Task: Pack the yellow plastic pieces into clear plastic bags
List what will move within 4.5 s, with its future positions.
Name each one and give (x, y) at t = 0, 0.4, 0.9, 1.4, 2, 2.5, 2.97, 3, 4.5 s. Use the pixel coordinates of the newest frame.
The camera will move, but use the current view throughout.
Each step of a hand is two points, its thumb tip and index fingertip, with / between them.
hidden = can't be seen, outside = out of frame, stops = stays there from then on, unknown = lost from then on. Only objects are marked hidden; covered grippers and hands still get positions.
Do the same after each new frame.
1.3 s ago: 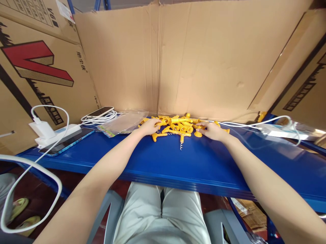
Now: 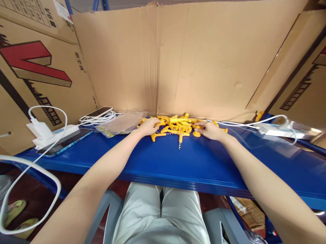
yellow T-handle corkscrew: (158, 136) (159, 135) (159, 134) (157, 120) (160, 118) (160, 122) (163, 122) stops
yellow plastic sleeve: (197, 134) (197, 134) (196, 133) (191, 121) (182, 125) (183, 123) (180, 123) stops
left hand: (158, 126)/(162, 124) (162, 136)/(158, 135) (158, 136)/(156, 135) (157, 124)/(156, 120) (156, 120)/(158, 116) (156, 125)/(159, 120) (160, 125)/(162, 121) (160, 125)/(163, 120) (162, 126)/(164, 122)
right hand: (196, 129)/(193, 126) (196, 129)/(194, 125) (194, 132)/(198, 130) (188, 124)/(186, 120) (182, 127)/(181, 123) (184, 127)/(182, 121) (181, 126)/(177, 121) (181, 125)/(177, 121) (182, 121)/(183, 121)

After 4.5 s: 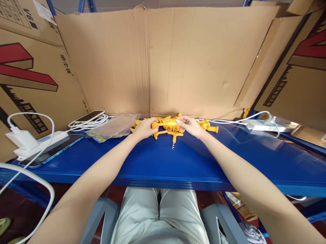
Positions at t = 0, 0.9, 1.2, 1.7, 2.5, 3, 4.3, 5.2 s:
yellow T-handle corkscrew: (158, 125) (159, 124) (158, 124) (159, 124) (158, 124) (159, 123) (161, 121) (170, 115)
yellow plastic sleeve: (172, 123) (172, 124) (171, 122) (171, 122) (171, 123) (171, 122) (173, 122) (181, 117)
stack of clear plastic bags: (112, 127) (112, 127) (112, 127) (112, 127) (112, 127) (112, 127) (112, 127) (103, 127)
left hand: (156, 127)/(158, 123) (157, 127)/(158, 123) (159, 127)/(158, 122) (159, 126)/(158, 123) (160, 126)/(158, 122) (160, 126)/(158, 122) (158, 123)/(158, 113) (132, 124)/(133, 121)
right hand: (175, 121)/(177, 122) (175, 119)/(179, 128) (174, 122)/(174, 120) (174, 123)/(174, 122) (174, 122)/(176, 124) (175, 123)/(175, 123) (177, 119)/(178, 119) (184, 115)/(188, 114)

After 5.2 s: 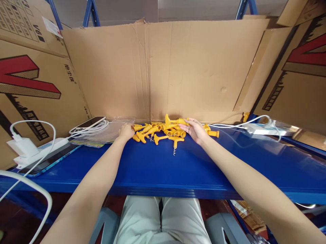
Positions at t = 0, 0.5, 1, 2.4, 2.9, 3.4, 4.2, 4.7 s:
yellow T-handle corkscrew: (170, 121) (164, 117) hidden hidden hidden hidden hidden hidden
yellow plastic sleeve: (181, 122) (174, 117) (146, 122) (148, 122) (149, 120) (145, 111) (145, 114) hidden
yellow T-handle corkscrew: (160, 138) (160, 138) (160, 138) (162, 140) (162, 140) (163, 141) (162, 140) (163, 130)
left hand: (133, 129)/(134, 126) (137, 130)/(139, 129) (141, 129)/(140, 127) (148, 132)/(146, 135) (141, 122)/(141, 123) (143, 117)/(148, 120) (145, 122)/(152, 120) (145, 123)/(151, 120)
right hand: (184, 120)/(189, 119) (175, 118)/(179, 115) (148, 125)/(145, 120) (170, 139)/(167, 139) (170, 139)/(167, 138) (170, 139)/(167, 138) (170, 138)/(167, 138) (171, 131)/(168, 130)

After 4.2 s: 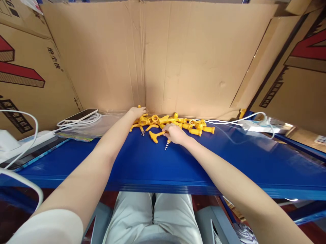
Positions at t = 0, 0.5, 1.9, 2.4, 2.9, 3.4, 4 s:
yellow T-handle corkscrew: (156, 136) (157, 125) (165, 121) (152, 119) (152, 125) stops
yellow plastic sleeve: (196, 132) (196, 132) (196, 132) (195, 132) (195, 132) (185, 123) (177, 124)
left hand: (140, 116)/(147, 115) (140, 117)/(146, 115) (164, 125)/(164, 120) (150, 122)/(149, 118) (151, 127)/(151, 124) stops
right hand: (165, 134)/(162, 133) (166, 126)/(163, 125) (173, 121)/(170, 120) (178, 115)/(172, 112) (191, 132)/(191, 130) (181, 128)/(180, 124) (180, 127)/(176, 122)

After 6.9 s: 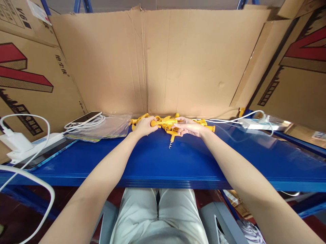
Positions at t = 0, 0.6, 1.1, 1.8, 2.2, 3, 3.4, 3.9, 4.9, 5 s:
yellow T-handle corkscrew: (157, 123) (158, 123) (157, 123) (157, 123) (158, 123) (145, 117) hidden hidden hidden hidden
yellow plastic sleeve: (171, 122) (171, 122) (170, 123) (170, 123) (170, 122) (151, 115) (146, 117) hidden hidden hidden
yellow T-handle corkscrew: (173, 137) (173, 137) (173, 137) (173, 137) (173, 137) (173, 137) (173, 137) (173, 137) (180, 136) (181, 133)
left hand: (156, 127)/(156, 123) (157, 126)/(158, 122) (159, 125)/(156, 120) (159, 125)/(156, 121) (160, 126)/(157, 119) (132, 119)/(132, 114) (138, 119)/(141, 118) (144, 127)/(148, 128) (145, 129)/(150, 128) (148, 127)/(153, 126)
right hand: (173, 124)/(174, 122) (175, 113)/(176, 126) (174, 118)/(173, 123) (173, 121)/(172, 121) (174, 120)/(172, 121) (152, 118)/(148, 112) (151, 119)/(145, 110) (176, 124)/(172, 124) (179, 140)/(178, 138) (180, 137)/(178, 135)

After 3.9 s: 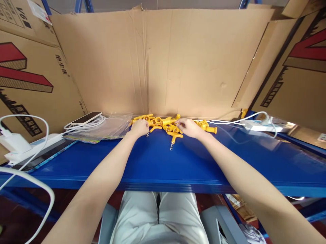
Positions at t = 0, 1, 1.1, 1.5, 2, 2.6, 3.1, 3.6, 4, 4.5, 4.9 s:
yellow T-handle corkscrew: (174, 138) (182, 138) (183, 134) (176, 127) (166, 126) (161, 124) (157, 123) (158, 126) stops
yellow plastic sleeve: hidden hidden hidden hidden hidden hidden (201, 131) (187, 123) (181, 125) (174, 126) (173, 125)
left hand: (145, 128)/(148, 129) (146, 130)/(151, 129) (149, 128)/(154, 127) (172, 134)/(175, 123) (166, 130)/(167, 127) (162, 128)/(162, 124) (155, 126)/(154, 122) (157, 129)/(156, 125) stops
right hand: (178, 125)/(174, 125) (180, 142)/(179, 140) (181, 139)/(179, 136) (177, 131)/(174, 128) (173, 125)/(171, 126) (177, 118)/(174, 119) (201, 129)/(202, 125) (187, 126)/(184, 120) (185, 127)/(181, 124) (177, 128)/(170, 122) (174, 128)/(169, 119)

